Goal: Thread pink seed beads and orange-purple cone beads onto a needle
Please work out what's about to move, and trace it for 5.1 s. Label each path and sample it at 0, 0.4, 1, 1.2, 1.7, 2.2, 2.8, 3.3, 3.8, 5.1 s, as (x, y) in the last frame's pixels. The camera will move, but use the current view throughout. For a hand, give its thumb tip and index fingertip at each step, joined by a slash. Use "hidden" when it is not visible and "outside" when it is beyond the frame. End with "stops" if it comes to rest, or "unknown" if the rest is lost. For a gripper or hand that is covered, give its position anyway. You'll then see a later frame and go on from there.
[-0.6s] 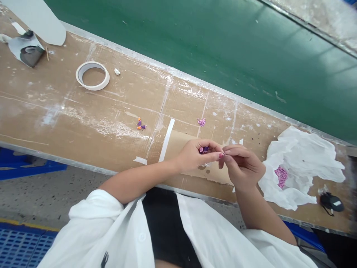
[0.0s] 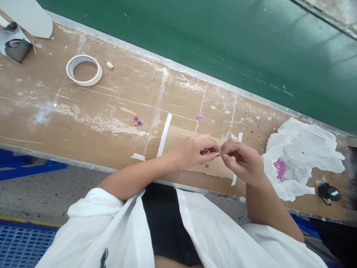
bunch of orange-purple cone beads: (207, 150) (207, 150) (194, 133) (195, 135) (198, 138) (198, 139) (199, 140) (200, 141) (198, 137) (194, 135)
thin needle: (221, 153) (223, 154) (209, 154) (213, 155) (220, 143) (226, 148) (222, 147) (219, 150) (224, 137) hidden
left hand: (219, 154)/(216, 159) (222, 154)/(217, 157) (219, 135)/(207, 133) (220, 135)/(207, 134) (227, 141)/(212, 138) (226, 143)/(214, 141) (227, 142)/(212, 144) (232, 148)/(213, 145) (223, 144)/(217, 140) (215, 134)/(207, 128)
right hand: (218, 154)/(221, 158) (222, 154)/(226, 158) (213, 156)/(215, 162) (216, 154)/(217, 159) (232, 145)/(234, 151) (227, 147)/(231, 152) (221, 148)/(221, 155) (220, 150)/(217, 157) (225, 134)/(228, 137) (213, 128)/(210, 134)

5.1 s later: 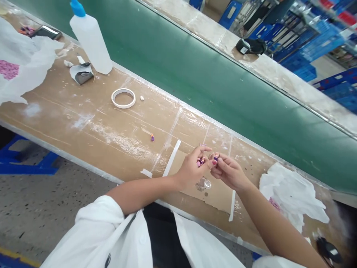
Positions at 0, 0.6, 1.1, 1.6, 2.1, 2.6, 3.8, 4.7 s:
bunch of orange-purple cone beads: (201, 161) (202, 164) (201, 164) (200, 162) (201, 162) (201, 161) (206, 166) (206, 167)
thin needle: hidden (208, 147) (209, 149) (210, 149) (210, 149) (213, 159) (222, 171) (219, 172)
left hand: (219, 163)/(212, 157) (214, 165)/(208, 167) (217, 165)/(208, 167) (210, 165)/(207, 163) (217, 164)/(209, 164) (221, 163)/(211, 164) (229, 175)/(215, 173) (228, 178)/(215, 174)
right hand: (217, 158)/(213, 163) (211, 150)/(207, 149) (212, 151)/(208, 151) (209, 149)/(210, 152) (212, 149)/(211, 152) (218, 153)/(219, 159) (220, 172)/(220, 172) (220, 173)/(216, 171)

